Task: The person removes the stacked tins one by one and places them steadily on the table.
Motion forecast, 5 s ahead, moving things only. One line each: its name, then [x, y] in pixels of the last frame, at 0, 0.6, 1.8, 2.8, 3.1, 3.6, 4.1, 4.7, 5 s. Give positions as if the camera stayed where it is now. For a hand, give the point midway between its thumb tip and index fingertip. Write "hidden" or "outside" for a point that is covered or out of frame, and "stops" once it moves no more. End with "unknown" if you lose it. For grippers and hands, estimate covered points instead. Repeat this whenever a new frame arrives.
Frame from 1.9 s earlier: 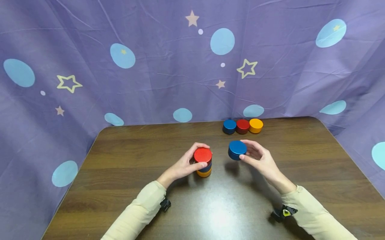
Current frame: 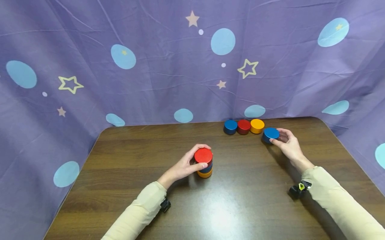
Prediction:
blue round tin: [271, 135] [272, 129] [270, 126] stops
right hand: [270, 134] [272, 127] [269, 123] [276, 118] [270, 116] [255, 124] [240, 135] [233, 140] [227, 145]

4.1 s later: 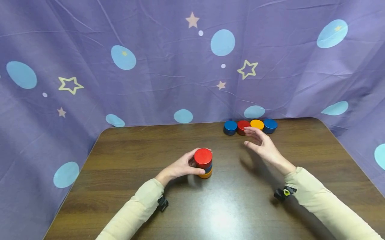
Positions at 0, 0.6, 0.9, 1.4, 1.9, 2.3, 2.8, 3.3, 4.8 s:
red round tin: [203, 158] [203, 158] [203, 158] [203, 158] [203, 158] [203, 158] [208, 157] [217, 154] [262, 146]
right hand: [240, 135] [233, 141] [227, 145] [208, 155] [199, 156] [198, 157] [203, 155] [214, 152] [258, 143]

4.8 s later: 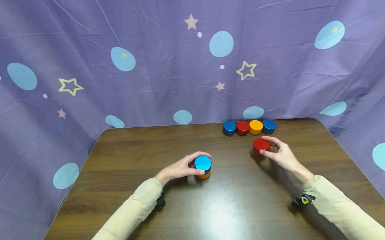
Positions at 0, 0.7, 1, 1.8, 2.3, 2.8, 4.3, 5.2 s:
red round tin: [261, 147] [275, 140] [280, 137] [286, 130] [283, 127] stops
right hand: [257, 144] [272, 138] [275, 135] [283, 126] [281, 124] [282, 123] [290, 126] [269, 132]

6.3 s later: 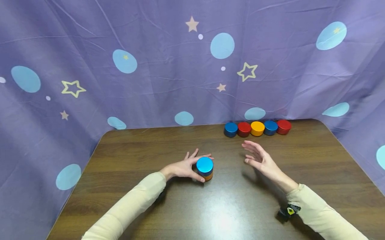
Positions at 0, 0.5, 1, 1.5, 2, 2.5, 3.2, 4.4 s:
light blue round tin: [205, 167] [205, 167] [205, 167] [205, 166] [208, 165] [213, 161] [225, 150] [244, 143]
right hand: [240, 151] [221, 161] [208, 163] [203, 164] [206, 163] [211, 160] [224, 149] [242, 140]

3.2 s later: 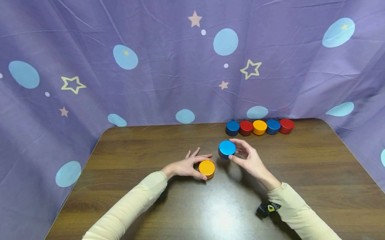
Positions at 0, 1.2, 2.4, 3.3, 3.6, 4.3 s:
light blue round tin: [227, 149] [246, 142] [249, 139] stops
right hand: [226, 148] [244, 139] [249, 138] [249, 137] [252, 139] [256, 144]

